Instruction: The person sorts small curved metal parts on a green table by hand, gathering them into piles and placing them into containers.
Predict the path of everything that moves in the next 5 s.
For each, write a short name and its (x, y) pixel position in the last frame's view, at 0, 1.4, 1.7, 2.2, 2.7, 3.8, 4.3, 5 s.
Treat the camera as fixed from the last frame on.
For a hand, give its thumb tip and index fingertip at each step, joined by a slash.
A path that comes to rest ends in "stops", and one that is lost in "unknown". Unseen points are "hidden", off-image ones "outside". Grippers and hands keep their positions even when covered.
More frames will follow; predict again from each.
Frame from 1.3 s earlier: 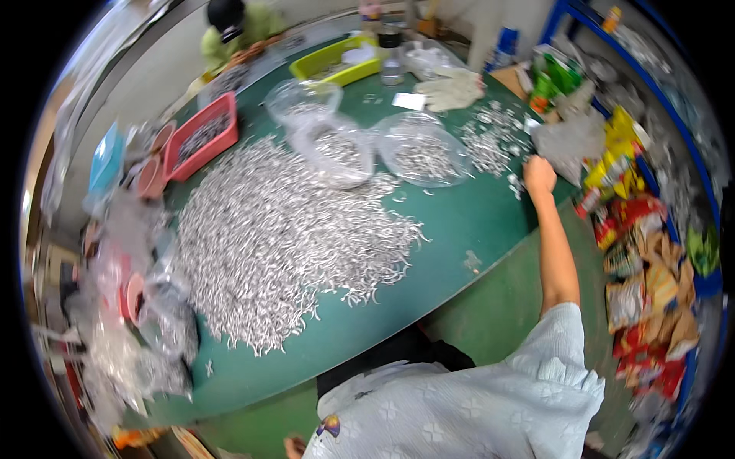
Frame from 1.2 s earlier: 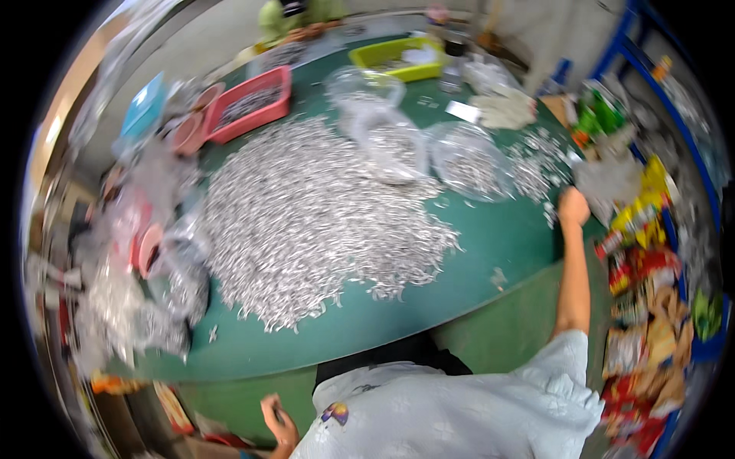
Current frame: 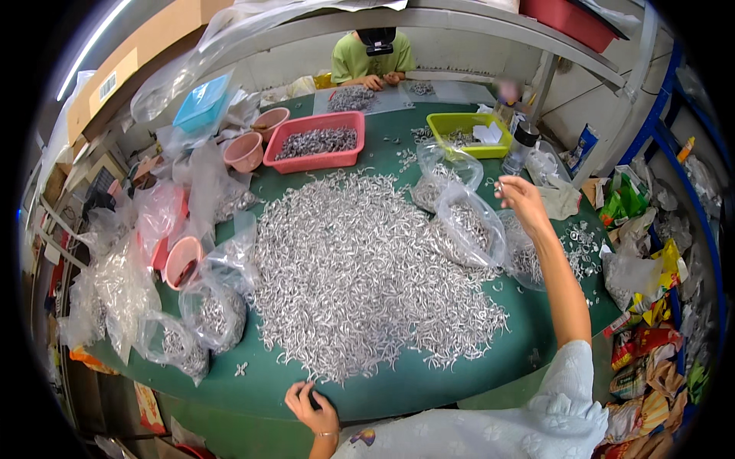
left hand: (314, 395)/(311, 385) (335, 358)/(336, 348) (345, 364)/(353, 350) (388, 386)/(399, 371) (366, 384)/(369, 368) (417, 388)/(424, 369) (410, 386)/(423, 370) (404, 377)/(407, 365)
right hand: (501, 185)/(496, 180) (472, 312)/(465, 307) (420, 361)/(417, 340) (432, 369)/(428, 358) (427, 352)/(426, 347) (430, 359)/(427, 351) (431, 349)/(427, 344) (420, 354)/(421, 350)

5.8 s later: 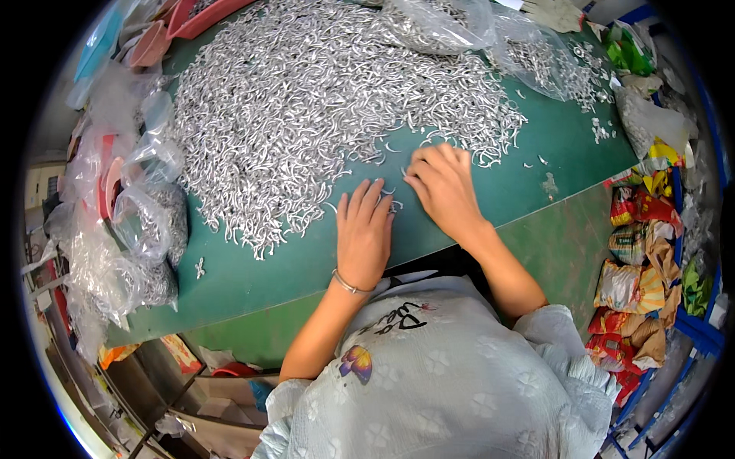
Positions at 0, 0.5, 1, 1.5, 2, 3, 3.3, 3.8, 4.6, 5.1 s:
large heap of curved metal parts: (308, 109) (308, 109) (308, 109) (308, 109) (308, 109) (314, 97) (307, 98) (315, 95) stops
left hand: (387, 217)/(390, 195) (388, 225)/(392, 202) (384, 232)/(390, 212) (383, 230)/(386, 211) (469, 181)/(481, 164) (441, 175)/(457, 146) (437, 125)/(444, 94) (435, 128)/(450, 111) (437, 170)/(435, 162) (434, 156)/(438, 137)
right hand: (408, 179)/(410, 171) (513, 167)/(522, 161) (467, 181)/(473, 170) (526, 169)/(532, 170) (521, 174)/(529, 159) (461, 161)/(479, 110) (436, 125)/(452, 81) (511, 172)/(522, 160) (486, 177)/(483, 159) (518, 156)/(524, 143)

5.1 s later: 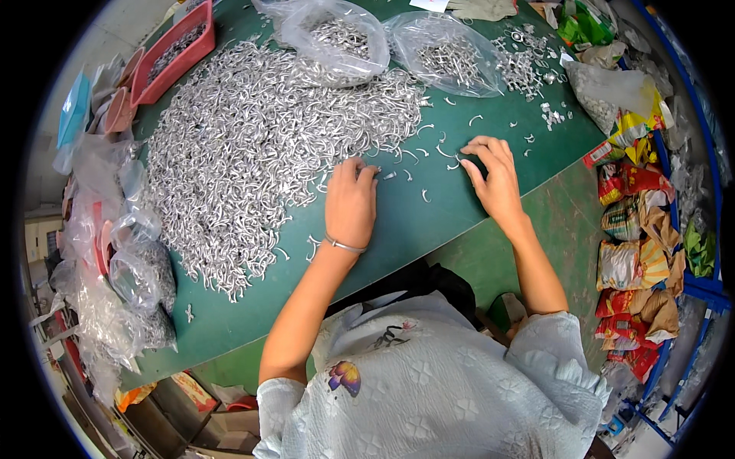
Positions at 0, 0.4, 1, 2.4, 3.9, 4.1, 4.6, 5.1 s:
left hand: (373, 184)/(374, 165) (396, 203)/(395, 176) (425, 207)/(440, 185) (417, 228)/(428, 206) (395, 233)/(400, 221) (394, 232)/(400, 220) (378, 228)/(386, 209) (357, 215)/(355, 192)
right hand: (462, 165)/(465, 151) (467, 174)/(471, 158) (459, 190)/(461, 181) (418, 183)/(415, 176) (514, 141)/(520, 138) (487, 124)/(493, 107) (446, 144)/(446, 136) (391, 196)/(387, 185)

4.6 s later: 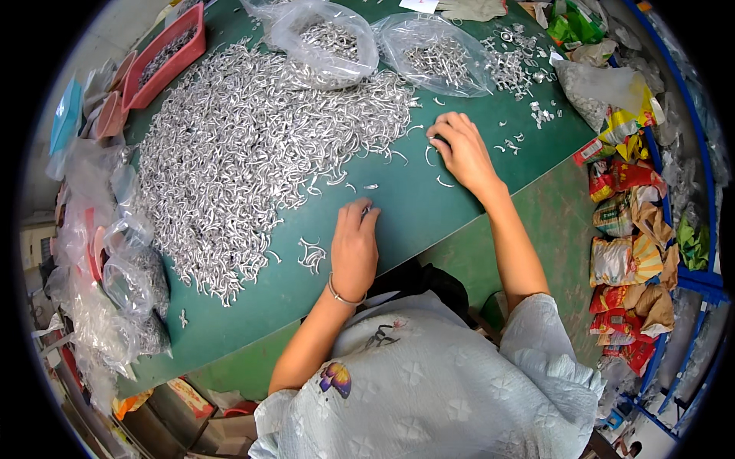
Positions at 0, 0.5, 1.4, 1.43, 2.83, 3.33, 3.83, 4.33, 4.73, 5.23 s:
small cluster of curved metal parts: (310, 255) (310, 255) (310, 255) (310, 255) (310, 255) (310, 255) (310, 255) (310, 260) (258, 262) (308, 257)
small bunch of short metal pieces: hidden hidden (380, 224) (380, 224) (377, 225) (340, 287) (309, 338) (242, 333) (199, 326) (199, 326)
left hand: (368, 230)/(375, 211) (347, 217)/(343, 194) (354, 225)/(353, 199) (356, 228)/(355, 201) (399, 294)/(412, 278) (357, 252)/(394, 243) (303, 310)/(319, 331) (209, 310)/(205, 306) (231, 310)/(215, 303) (299, 274)/(284, 252)
right hand: (434, 144)/(433, 137) (380, 197)/(376, 186) (390, 213)/(377, 204) (392, 213)/(379, 204) (395, 211)/(396, 205) (387, 282)/(370, 260) (349, 279)/(336, 270) (331, 269)/(312, 253) (283, 262)/(269, 255) (342, 189)/(334, 182)

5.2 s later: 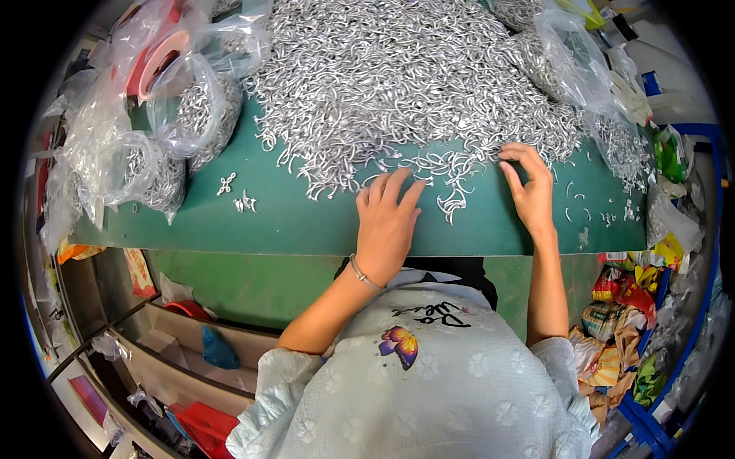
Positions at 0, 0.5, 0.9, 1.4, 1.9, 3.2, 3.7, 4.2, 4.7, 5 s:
handful of long curved metal parts: hidden hidden hidden hidden hidden hidden (506, 205) (491, 216) (560, 226) (572, 233)
left hand: (412, 211)/(422, 182) (413, 185)/(423, 162) (436, 220)/(450, 202) (436, 222)/(442, 197) (459, 222)/(462, 215) (462, 205)/(464, 193) (482, 218)/(488, 200) (468, 221)/(492, 193) (484, 227)/(502, 207) (523, 217)/(545, 201)
right hand: (500, 165)/(500, 156) (518, 181)/(522, 173) (495, 167)/(499, 161) (483, 187)/(486, 177) (500, 219)/(507, 213) (500, 197)/(509, 181) (516, 218)/(525, 206) (489, 223)/(496, 210) (555, 228)/(563, 223) (567, 231)/(574, 228)

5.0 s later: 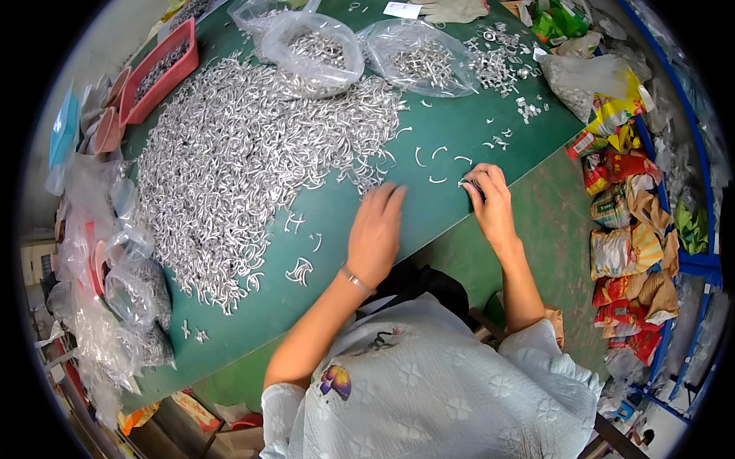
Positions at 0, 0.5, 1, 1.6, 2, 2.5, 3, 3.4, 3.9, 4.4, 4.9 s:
handful of long curved metal parts: (470, 185) (477, 164) (457, 145) (457, 145) (457, 145) (461, 144) (467, 152) (440, 179) (430, 227) (429, 262) (410, 261)
left hand: (396, 215)/(403, 186) (430, 207)/(451, 185) (414, 271)/(421, 253) (404, 213)/(404, 196) (414, 212)/(414, 203) (435, 184)/(434, 177) (444, 186)/(450, 181) (434, 253)/(437, 243) (430, 236)/(450, 232) (427, 245)/(461, 236) (403, 244)/(442, 223)
right hand: (466, 186)/(469, 178) (474, 163)/(477, 158) (441, 194)/(443, 186) (433, 196)/(433, 187) (445, 187)/(448, 182) (475, 145)/(478, 143) (472, 154)/(474, 149) (449, 185)/(444, 170) (438, 236)/(433, 220) (468, 246)/(467, 237) (435, 256)/(436, 248)

